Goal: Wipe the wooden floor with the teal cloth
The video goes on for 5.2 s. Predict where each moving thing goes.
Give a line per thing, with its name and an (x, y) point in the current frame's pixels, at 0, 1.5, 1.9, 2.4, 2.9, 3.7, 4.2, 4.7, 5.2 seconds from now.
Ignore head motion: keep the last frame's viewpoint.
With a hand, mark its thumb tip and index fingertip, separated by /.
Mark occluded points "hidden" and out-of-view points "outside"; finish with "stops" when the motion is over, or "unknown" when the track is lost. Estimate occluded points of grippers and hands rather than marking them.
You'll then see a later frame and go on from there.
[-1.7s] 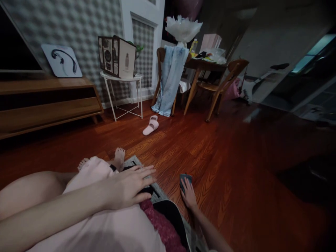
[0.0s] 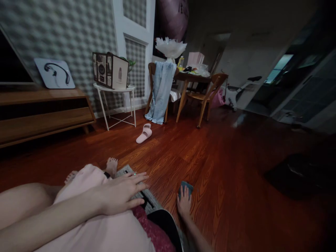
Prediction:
teal cloth: (186, 190) (183, 190) (188, 195) (173, 193) (191, 187) (185, 188) (193, 189) (168, 189) (199, 195)
right hand: (178, 195)/(181, 187) (175, 196)/(177, 188) (183, 203)/(182, 194) (170, 203)/(169, 192) (183, 190)/(187, 184) (176, 194)/(179, 186) (186, 195)/(187, 187) (164, 199)/(163, 189) (190, 199)/(194, 192)

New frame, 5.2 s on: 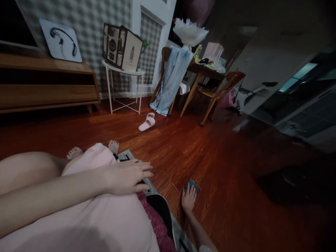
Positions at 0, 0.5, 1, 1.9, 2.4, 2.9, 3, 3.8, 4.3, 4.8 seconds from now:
teal cloth: (192, 188) (165, 173) (189, 190) (190, 191) (173, 176) (191, 193) (182, 190) (192, 189) (167, 175) (189, 188)
right hand: (183, 190)/(188, 184) (161, 180)/(161, 172) (180, 191)/(185, 185) (181, 192)/(186, 186) (167, 183)/(168, 175) (182, 196)/(187, 190) (173, 195)/(177, 187) (183, 190)/(187, 186) (161, 181)/(162, 173) (179, 190)/(184, 185)

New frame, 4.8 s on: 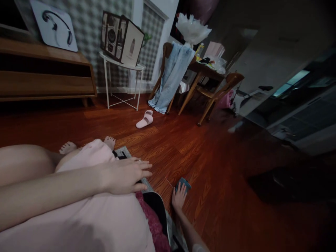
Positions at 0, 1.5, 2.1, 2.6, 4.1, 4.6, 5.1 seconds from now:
teal cloth: (184, 185) (166, 173) (180, 188) (179, 175) (181, 189) (185, 181) (184, 190)
right hand: (174, 188)/(179, 182) (160, 180)/(162, 172) (171, 191)/(175, 184) (172, 178)/(174, 173) (173, 192)/(177, 186) (178, 185)/(181, 179) (176, 193)/(180, 187)

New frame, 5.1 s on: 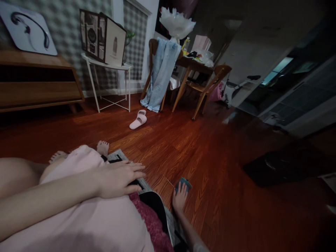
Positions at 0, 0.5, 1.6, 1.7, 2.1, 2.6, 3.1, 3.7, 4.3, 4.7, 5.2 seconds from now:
teal cloth: (184, 185) (175, 169) (147, 156) (148, 155) (164, 149) (147, 155) (168, 163) (158, 156) (157, 166) (162, 157) (166, 169)
right hand: (175, 189)/(180, 183) (170, 175)/(171, 168) (144, 163)/(143, 156) (145, 162)/(144, 155) (157, 152)/(160, 148) (144, 162)/(143, 156) (162, 166)/(165, 161) (153, 162)/(154, 156) (150, 174)/(152, 166) (157, 163)/(158, 157) (159, 174)/(163, 168)

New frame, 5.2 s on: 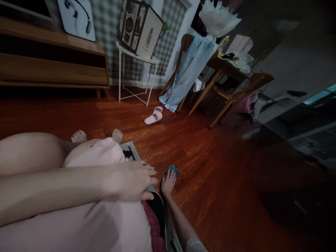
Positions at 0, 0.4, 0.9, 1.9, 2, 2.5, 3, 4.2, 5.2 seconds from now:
teal cloth: (172, 173) (163, 162) (176, 173) (171, 172) (173, 171) (181, 168) (157, 166) (170, 161) (163, 163)
right hand: (164, 176)/(169, 170) (157, 167)/(160, 160) (168, 174)/(173, 169) (162, 175)/(166, 169) unknown

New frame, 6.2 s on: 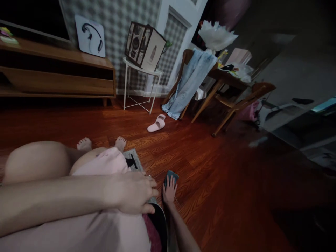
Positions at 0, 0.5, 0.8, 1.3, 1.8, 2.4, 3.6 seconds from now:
teal cloth: (171, 179) (170, 173) (166, 189) (169, 169) (166, 191) (171, 172) (166, 180)
right hand: (163, 183)/(167, 176) (163, 177)/(166, 170) (158, 198)/(161, 187) (161, 171)/(166, 165) (157, 198)/(160, 187) (163, 174)/(167, 168) (158, 185)/(161, 176)

